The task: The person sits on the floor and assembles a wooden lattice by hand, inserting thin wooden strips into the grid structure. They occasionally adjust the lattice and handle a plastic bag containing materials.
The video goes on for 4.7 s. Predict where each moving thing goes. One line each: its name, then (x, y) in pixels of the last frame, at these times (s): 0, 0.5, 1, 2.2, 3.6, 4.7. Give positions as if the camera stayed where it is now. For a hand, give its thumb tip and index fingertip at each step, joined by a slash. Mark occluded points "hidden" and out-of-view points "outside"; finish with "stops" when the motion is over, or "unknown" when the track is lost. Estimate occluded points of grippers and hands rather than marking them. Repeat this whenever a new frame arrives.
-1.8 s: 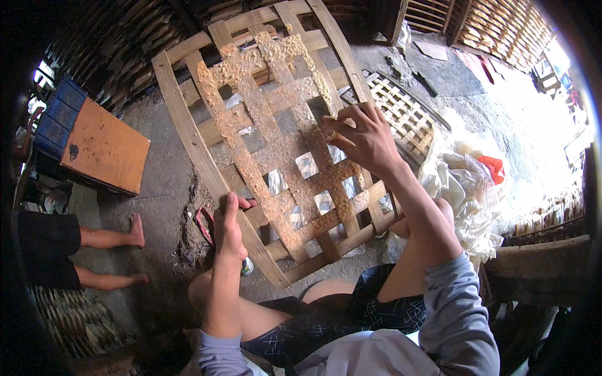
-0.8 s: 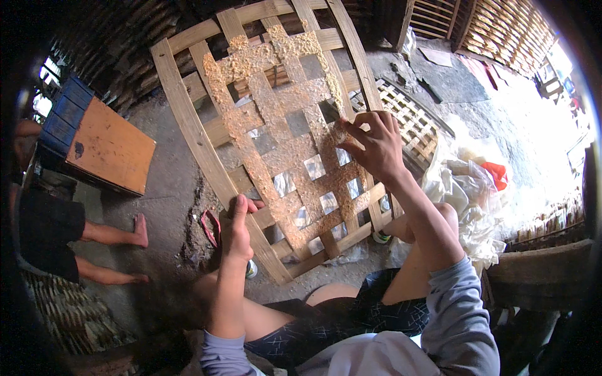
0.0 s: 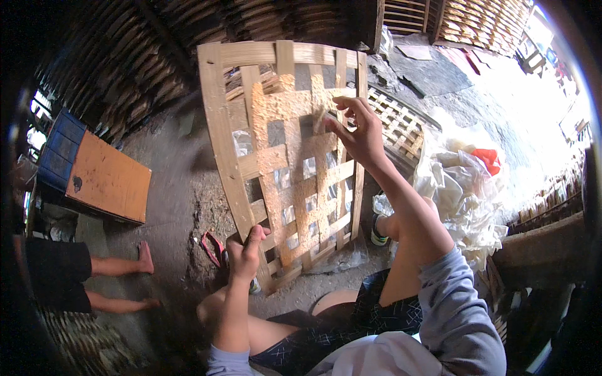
woven bamboo lattice tray with orange residue: (293, 153) (307, 156) (295, 152) (272, 172) (247, 193) (247, 192)
flat bamboo scraper strip: hidden hidden hidden (496, 282) (505, 323) (373, 240)
left hand: (255, 226)/(261, 237) (264, 229)/(268, 238) (253, 227)/(257, 234) (260, 197)/(257, 205) (202, 244)/(220, 243) (220, 256)/(236, 262)
right hand: (325, 122)/(335, 103) (342, 115)/(344, 107) (329, 112)/(331, 112) (481, 273)/(486, 270) (513, 310)/(514, 313) (375, 248)/(362, 228)

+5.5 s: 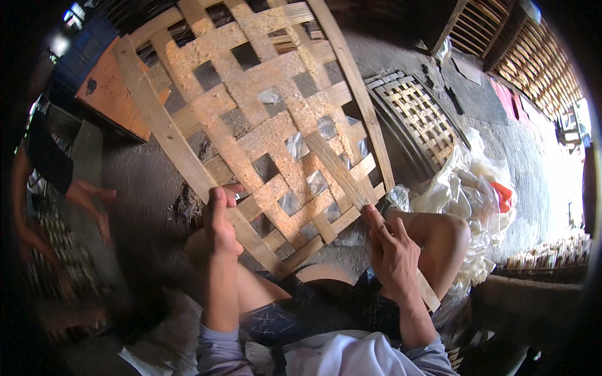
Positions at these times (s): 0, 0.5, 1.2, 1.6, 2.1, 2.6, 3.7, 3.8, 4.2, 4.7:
woven bamboo lattice tray with orange residue: (268, 127) (260, 129) (297, 137) (300, 134) (313, 132) (314, 133) (310, 144) (309, 144) (310, 131) (323, 133)
flat bamboo scraper strip: (375, 218) (370, 210) (380, 204) (385, 204) (390, 214) (389, 215) (385, 212) (384, 204) (391, 211) (395, 199)
left hand: (214, 190)/(225, 204) (220, 190)/(237, 199) (250, 199)/(261, 214) (254, 204)/(264, 215) (261, 208)/(269, 221) (261, 206)/(270, 219) (250, 196)/(260, 213) (251, 196)/(262, 214) (255, 203)/(266, 219) (269, 211)/(273, 225)
right hand: (375, 232)/(369, 205) (370, 224)/(364, 195) (373, 210)/(366, 176) (378, 209)/(371, 174) (385, 217)/(378, 184) (380, 217)/(375, 184) (377, 215)/(373, 182) (377, 206)/(372, 171) (384, 218)/(380, 183) (385, 210)/(382, 175)

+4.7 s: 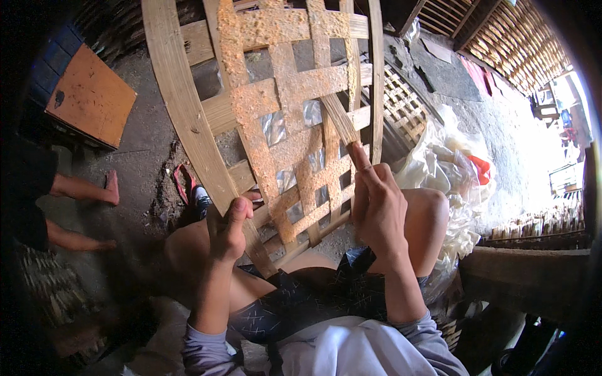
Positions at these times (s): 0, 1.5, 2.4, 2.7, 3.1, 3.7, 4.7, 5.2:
woven bamboo lattice tray with orange residue: (290, 113) (280, 119) (277, 116) (264, 119) (245, 119) (257, 124) (270, 131) (267, 129)
flat bamboo scraper strip: (372, 174) (364, 183) (348, 226) (353, 257) (352, 248) (352, 246) (343, 223) (345, 237)
left hand: (239, 200)/(246, 214) (226, 193)/(241, 210) (227, 190)/(242, 206) (216, 194)/(231, 205) (196, 185)/(210, 195) (204, 183)/(221, 199) (220, 189)/(236, 207) (220, 194)/(235, 204)
right hand: (362, 188)/(355, 151) (358, 195)/(351, 157) (338, 236)/(328, 201) (340, 260)/(329, 230) (338, 250)/(326, 219) (341, 246)/(329, 214) (341, 240)/(328, 209) (336, 250)/(324, 220)

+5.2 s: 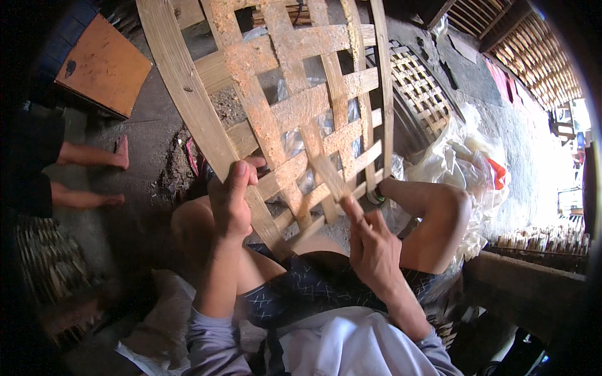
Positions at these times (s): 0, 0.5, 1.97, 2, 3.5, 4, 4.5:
woven bamboo lattice tray with orange residue: (296, 99) (287, 98) (315, 82) (317, 81) (327, 73) (339, 78) (354, 82)
flat bamboo scraper strip: (365, 221) (372, 246) (378, 197) (377, 193) (385, 157) (383, 150) (381, 171)
left hand: (239, 163)/(254, 175) (226, 159)/(241, 172) (257, 167)/(267, 188) (258, 168)/(268, 188) (265, 176)/(269, 191) (273, 180)/(277, 194) (282, 181)/(286, 175)
right hand: (354, 234)/(346, 201) (358, 242)/(348, 210) (364, 208)/(360, 169) (363, 204)/(359, 165) (374, 173)/(372, 131) (372, 165)/(371, 120) (366, 185)/(367, 136)

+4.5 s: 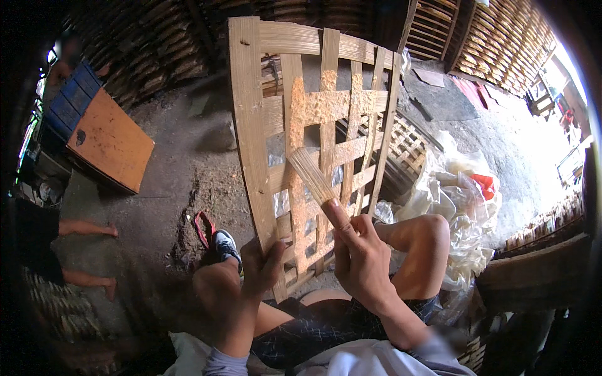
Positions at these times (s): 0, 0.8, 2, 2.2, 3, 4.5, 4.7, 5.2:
woven bamboo lattice tray with orange residue: (325, 155) (324, 158) (316, 155) (315, 159) (319, 166) (300, 169) (304, 166) (315, 165)
flat bamboo scraper strip: (350, 224) (333, 194) (337, 221) (338, 180) (421, 178) (401, 132) (397, 131) (412, 133)
left hand: (281, 243)/(284, 239) (289, 249)/(292, 242) (284, 245)/(288, 241) (283, 247)/(286, 244) (258, 241)/(267, 232) (222, 179)/(240, 190) (230, 176)/(247, 188) (244, 172)/(258, 184)
right hand: (342, 236)/(333, 201) (329, 213)/(321, 175) (329, 229)/(319, 195) (332, 198)/(322, 161) (414, 135)/(410, 135) (369, 130)/(387, 127) (361, 134)/(374, 124) (375, 131)/(392, 128)

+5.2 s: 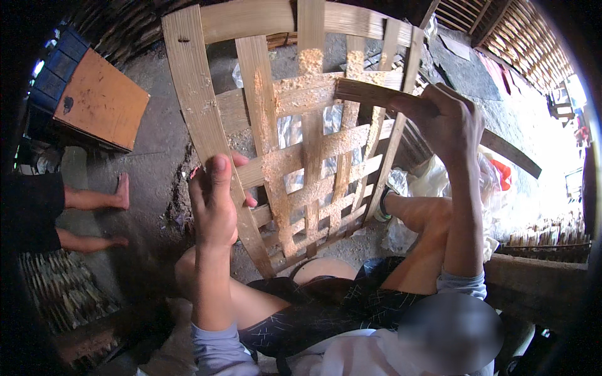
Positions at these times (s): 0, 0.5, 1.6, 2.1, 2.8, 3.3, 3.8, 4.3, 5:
woven bamboo lattice tray with orange residue: (310, 143) (323, 148) (321, 145) (322, 145) (323, 147) (293, 117) (271, 118) (294, 127) (285, 118)
flat bamboo scraper strip: (442, 117) (451, 119) (406, 121) (415, 111) (413, 129) (394, 131) (394, 135) (405, 139) (406, 145)
left hand: (214, 155)/(237, 163) (225, 163)/(249, 170) (218, 149)/(243, 161) (231, 143)/(256, 155) (233, 146)/(257, 158) (198, 139)/(229, 138) (183, 141)/(211, 140) (201, 140)/(231, 142) (186, 136)/(211, 130)
right hand: (394, 104)/(417, 103) (404, 106)/(431, 112) (358, 112)/(388, 112) (364, 99)/(397, 106) (360, 117)/(391, 118) (362, 117)/(379, 125) (344, 128)/(363, 125) (360, 129)/(374, 130) (364, 132)/(374, 130)

